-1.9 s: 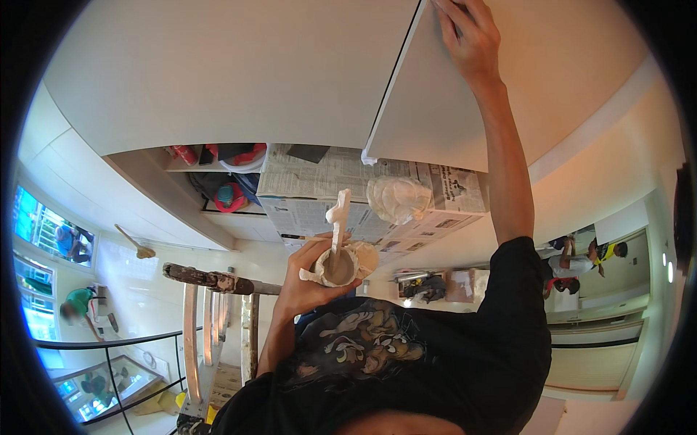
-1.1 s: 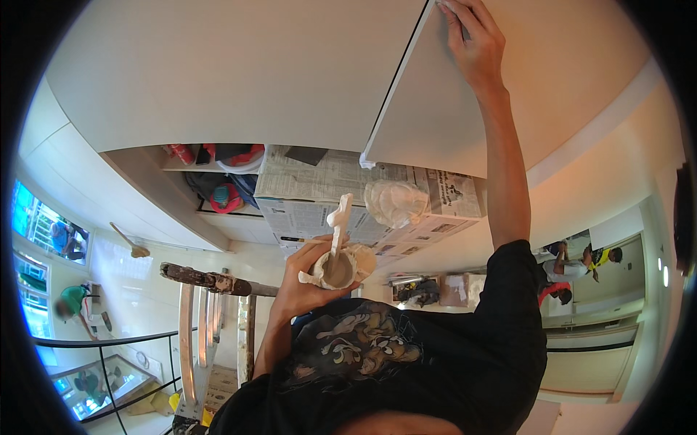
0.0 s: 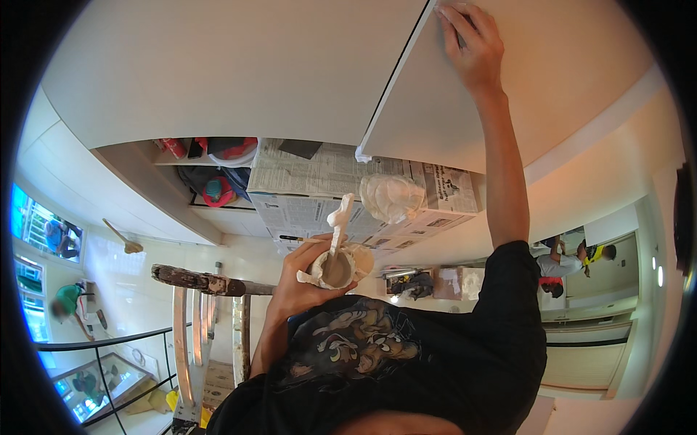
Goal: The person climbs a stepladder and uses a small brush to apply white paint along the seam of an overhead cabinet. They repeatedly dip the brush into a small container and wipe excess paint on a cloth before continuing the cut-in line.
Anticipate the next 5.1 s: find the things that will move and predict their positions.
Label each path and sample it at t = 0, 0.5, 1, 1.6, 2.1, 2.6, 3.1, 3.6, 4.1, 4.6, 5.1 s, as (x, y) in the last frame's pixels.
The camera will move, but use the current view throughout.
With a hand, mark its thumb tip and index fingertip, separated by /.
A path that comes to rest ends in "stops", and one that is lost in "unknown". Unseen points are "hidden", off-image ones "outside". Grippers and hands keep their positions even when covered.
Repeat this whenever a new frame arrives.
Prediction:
small piece of sandpaper: (441, 9) (445, 2) (450, 11) (438, 16) (440, 24) (436, 21) (441, 6) outside (431, 27) (436, 11) (431, 24)
right hand: (450, 15)/(447, 4) (447, 12)/(448, 4) (447, 19)/(447, 12) (443, 19)/(439, 13) (442, 24)/(441, 19) (442, 20)/(436, 14) (443, 14)/(440, 6) (445, 5)/outside (433, 31)/(430, 22) (436, 21)/(435, 15) (428, 33)/(427, 24)

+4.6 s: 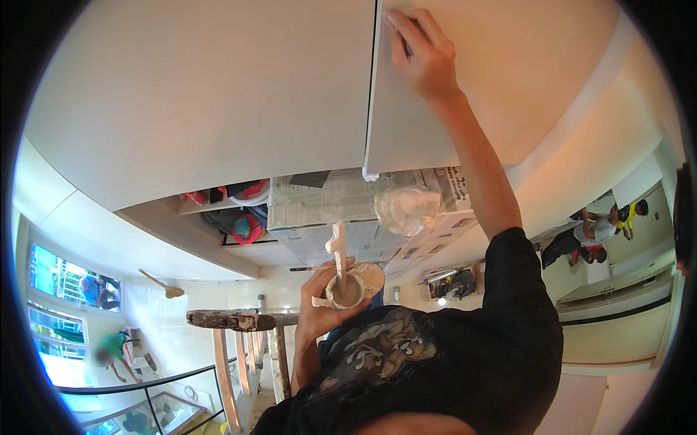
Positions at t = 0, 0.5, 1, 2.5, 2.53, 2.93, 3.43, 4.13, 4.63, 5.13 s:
small paint cup with stir stick: (346, 290) (347, 291) (346, 290) (336, 283) (336, 283) (333, 284) (336, 283) (340, 285) (336, 284) (345, 285)
thin paintbrush: (308, 268) (309, 269) (307, 269) hidden hidden (293, 262) (299, 263) (301, 264) (296, 265) (324, 262)
small piece of sandpaper: (389, 15) (389, 31) (410, 55) (404, 46) (397, 32) outside outside (389, 1) (427, 68) (405, 219)
right hand: (393, 26)/(388, 20) (391, 41)/(384, 32) (399, 51)/(404, 46) (405, 63)/(403, 53) (396, 40)/(395, 29) (396, 8)/outside (396, 4)/outside (401, 9)/(393, 1) (413, 68)/(424, 71) (403, 219)/(396, 219)

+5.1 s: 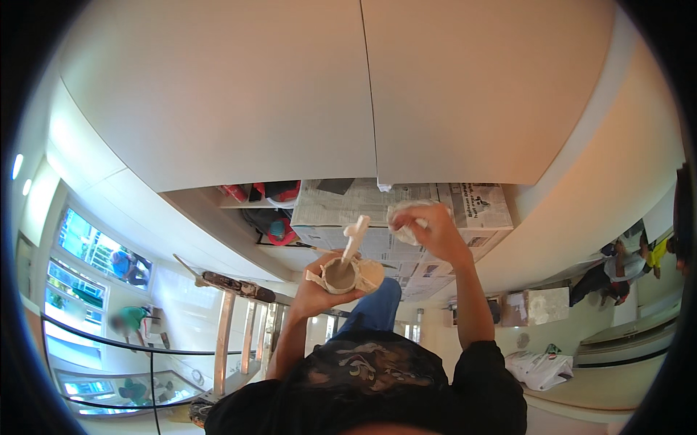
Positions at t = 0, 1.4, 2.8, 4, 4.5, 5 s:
small paint cup with stir stick: (340, 274) (350, 262) (365, 290) (364, 282) (346, 262) (352, 251)
thin paintbrush: (325, 251) (449, 254) (429, 283) (421, 246) (456, 140) (446, 73)
left hand: (361, 296)/(356, 259) (375, 278)/(357, 244) (382, 301)/(372, 275) (382, 289)/(360, 264) (362, 266)/(336, 248) (366, 257)/(344, 239)
right hand: (398, 222)/(393, 221) (434, 258)/(423, 247) (373, 291)/(379, 284) (397, 251)/(401, 264) (445, 136)/(433, 124) (415, 65)/(409, 61)

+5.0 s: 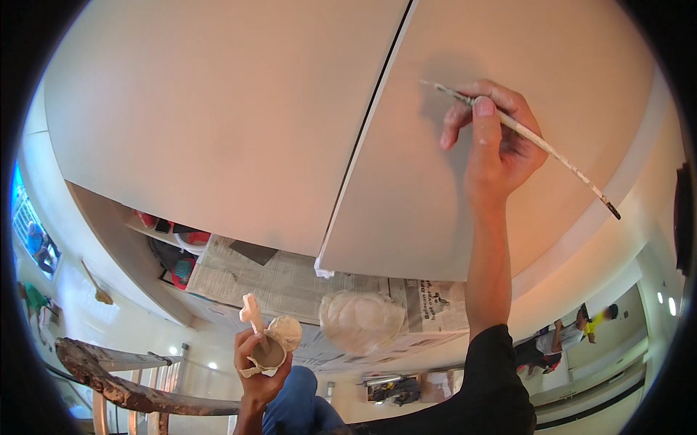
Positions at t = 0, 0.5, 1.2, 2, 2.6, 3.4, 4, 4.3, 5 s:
small paint cup with stir stick: (268, 350) (267, 349) (225, 338) (223, 334) (229, 337) (233, 338) stops
thin paintbrush: (523, 130) (538, 70) (524, 85) (486, 119) stops
left hand: (287, 358)/(259, 334) (287, 357)/(255, 330) (250, 350)/(212, 314) (252, 350)/(213, 309) (257, 353)/(219, 309) (262, 356)/(226, 312) stops
right hand: (474, 100)/(464, 91) (484, 35)/(481, 23) (458, 51)/(455, 42) (441, 92)/(437, 76) (434, 90)/(433, 74) stops

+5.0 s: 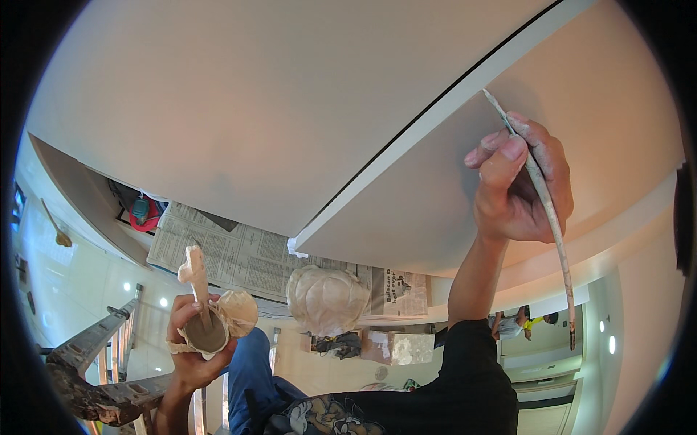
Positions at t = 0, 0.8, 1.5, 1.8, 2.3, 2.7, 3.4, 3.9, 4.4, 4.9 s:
right hand: (509, 125)/(515, 106) (503, 128)/(508, 107) (499, 132)/(507, 112) (502, 131)/(510, 109) (494, 138)/(495, 118) (501, 131)/(505, 112) (500, 131)/(503, 112) (505, 124)/(507, 107) stops

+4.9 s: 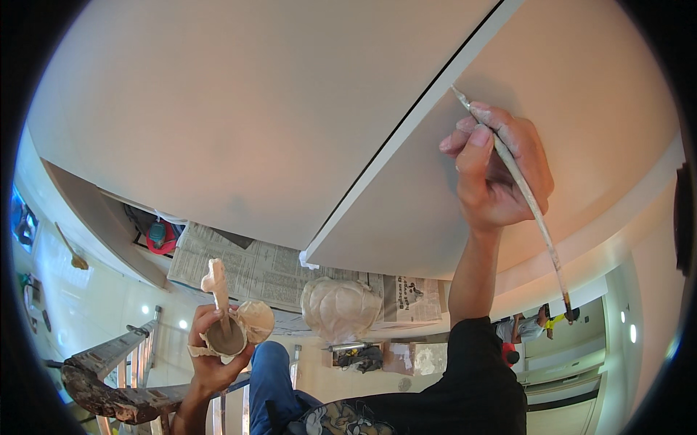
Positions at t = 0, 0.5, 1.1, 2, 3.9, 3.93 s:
right hand: (474, 123)/(473, 104) (486, 113)/(485, 93) (483, 116)/(480, 95) (488, 110)/(484, 92) (459, 135)/(457, 121) (459, 135)/(456, 121)

